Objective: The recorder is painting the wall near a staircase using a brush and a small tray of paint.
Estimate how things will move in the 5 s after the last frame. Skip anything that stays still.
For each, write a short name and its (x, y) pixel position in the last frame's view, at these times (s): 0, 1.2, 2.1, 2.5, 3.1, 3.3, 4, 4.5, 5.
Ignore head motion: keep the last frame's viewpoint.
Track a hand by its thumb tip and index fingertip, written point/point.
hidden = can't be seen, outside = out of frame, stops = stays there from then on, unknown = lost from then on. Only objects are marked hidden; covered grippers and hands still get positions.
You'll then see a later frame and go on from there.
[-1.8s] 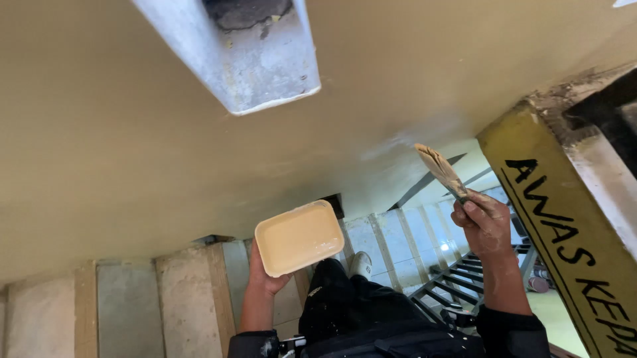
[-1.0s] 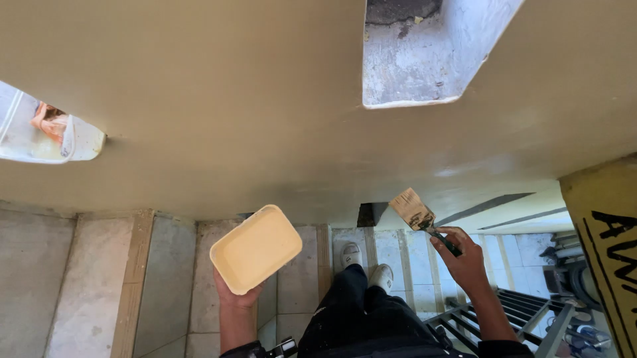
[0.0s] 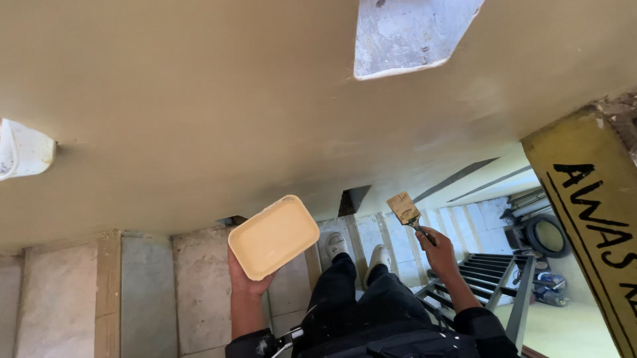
small rectangular paint tray: (274, 237) (318, 223) (308, 213) (312, 211) (307, 211) (310, 209) (306, 210) (306, 209) (300, 213)
paintbrush with dark green handle: (411, 219) (476, 171) (421, 158) (482, 97) (422, 166) (493, 103) (438, 139) (410, 143) (415, 129)
left hand: (233, 236)/(259, 224) (277, 212)/(303, 206) (266, 205)/(295, 197) (270, 204)/(297, 194) (264, 203)/(293, 195) (265, 203)/(294, 193) (262, 202)/(291, 192) (260, 201)/(286, 190) (254, 208)/(281, 197)
right hand: (418, 234)/(419, 231) (477, 196)/(472, 189) (425, 181)/(417, 196) (483, 127)/(463, 155) (426, 197)/(425, 199) (491, 131)/(474, 158) (441, 164)/(434, 188) (419, 163)/(424, 183) (423, 151)/(428, 165)

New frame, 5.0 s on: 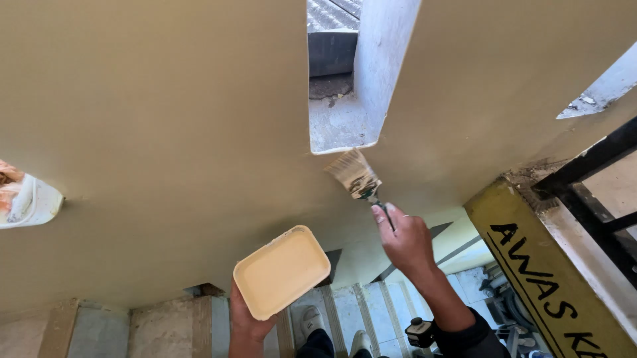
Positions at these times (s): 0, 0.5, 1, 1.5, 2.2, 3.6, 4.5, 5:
small rectangular paint tray: (282, 272) (273, 270) (262, 271) (260, 269) (255, 275) (270, 268) (280, 266) hidden
paintbrush with dark green handle: (368, 191) (388, 197) (330, 202) (411, 188) (346, 209) (453, 131) (429, 155) (392, 249)
left hand: (238, 270)/(263, 258) (227, 270)/(253, 256) (215, 273)/(245, 257) (212, 271)/(242, 255) (208, 276)/(237, 259) (220, 270)/(249, 252) (231, 264)/(259, 249) unknown
right hand: (376, 208)/(383, 219) (392, 213)/(390, 234) (339, 220)/(344, 242) (406, 208)/(395, 226) (352, 225)/(352, 245) (453, 158)/(436, 183) (436, 174)/(423, 198) (399, 256)/(397, 274)

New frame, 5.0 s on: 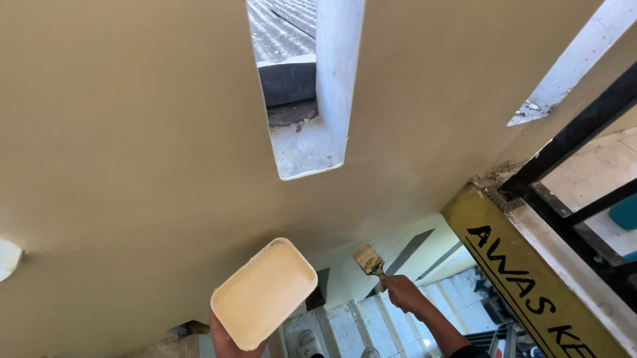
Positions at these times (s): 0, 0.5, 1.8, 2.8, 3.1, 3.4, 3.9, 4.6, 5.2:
small rectangular paint tray: hidden hidden (399, 266) (426, 245) (433, 237) (434, 233) (412, 223) (390, 231) (409, 221)
paintbrush with dark green handle: (376, 268) (387, 274) (452, 293) (511, 311) (512, 299) (472, 289) (497, 267) (525, 175) (623, 31)
right hand: (384, 275)/(385, 293) (407, 286)/(404, 282) (466, 308)/(467, 300) (530, 331)/(525, 318) (533, 325)/(520, 306) (506, 303)/(486, 305) (519, 283)/(502, 287) (538, 200)/(525, 192) outside/(623, 56)

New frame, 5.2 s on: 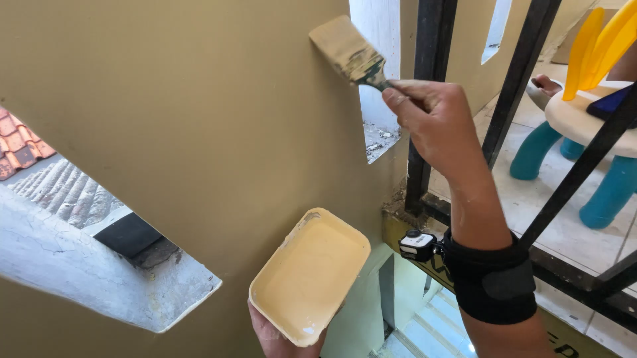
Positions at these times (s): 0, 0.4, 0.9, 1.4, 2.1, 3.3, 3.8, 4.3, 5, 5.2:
small rectangular paint tray: (310, 276) (305, 271) (305, 270) (314, 274) (306, 285) (314, 353) outside (358, 343) (344, 320) (338, 311)
paintbrush with dark green handle: (371, 73) (387, 142) (376, 156) (369, 122) (414, 42) (396, 255) (397, 272) (393, 296) (383, 285) (387, 292)
left hand: (254, 287)/(285, 259) (248, 283)/(281, 257) (246, 283)/(277, 254) (253, 284)/(289, 256) (250, 298)/(276, 272) (268, 343)/(298, 333) (296, 352)/(320, 340) (327, 334)/(346, 327) (311, 323)/(327, 309) (305, 322)/(321, 305)
right hand: (391, 94)/(388, 86) (404, 151)/(404, 145) (397, 153)/(396, 150) (392, 127)/(392, 136) (434, 82)/(432, 69) (401, 273)/(404, 266) (405, 282)/(398, 291) (398, 312)/(400, 307) (388, 294)/(389, 286) (392, 300)/(392, 296)

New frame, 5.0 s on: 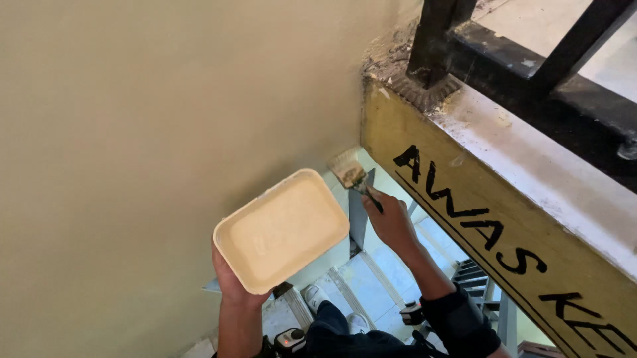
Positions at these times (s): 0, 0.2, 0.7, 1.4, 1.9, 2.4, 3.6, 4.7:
small rectangular paint tray: (282, 231) (269, 217) (240, 215) (250, 225) (251, 228) (251, 223) (171, 271) (205, 305)
paintbrush with dark green handle: (358, 180) (362, 192) (350, 125) (369, 77) (360, 159) (362, 131) (329, 168) (357, 142)
left hand: (218, 232)/(252, 211) (203, 232)/(236, 204) (183, 255)/(201, 214) (187, 260)/(216, 214) (190, 259)/(222, 214) (191, 257)/(221, 212) (105, 333)/(130, 270) (138, 343)/(167, 303)
right hand: (365, 194)/(368, 183) (368, 204)/(370, 199) (361, 152)/(369, 131) (371, 117)/(385, 88) (380, 181)/(375, 163) (374, 158)/(373, 131) (340, 186)/(339, 168) (360, 176)/(361, 151)

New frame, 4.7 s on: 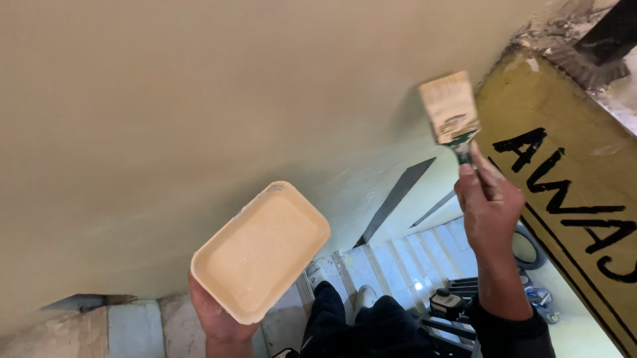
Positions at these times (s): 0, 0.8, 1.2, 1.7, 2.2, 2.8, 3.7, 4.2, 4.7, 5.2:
small rectangular paint tray: (261, 252) (266, 253) (290, 243) (289, 245) (293, 249) (294, 252) (284, 247) (229, 272) (274, 246) (283, 241)
paintbrush with dark green handle: (459, 139) (412, 188) (411, 187) (399, 208) (406, 198) (437, 185) (391, 217) (394, 231) (361, 231) (324, 238)
left hand: (195, 266)/(228, 238) (209, 253)/(241, 235) (235, 233)/(266, 220) (235, 237)/(266, 222) (239, 241)/(269, 225) (240, 244)/(269, 230) (227, 248)/(258, 228) (170, 280)/(202, 254) (232, 233)/(259, 228) (244, 229)/(270, 225)
right hand: (453, 171)/(458, 149) (417, 202)/(419, 192) (415, 205)/(421, 191) (406, 222)/(400, 228) (410, 212)/(401, 216) (431, 198)/(422, 198) (398, 232)/(397, 237) (405, 247)/(400, 252) (378, 241)/(376, 232) (333, 247)/(339, 234)

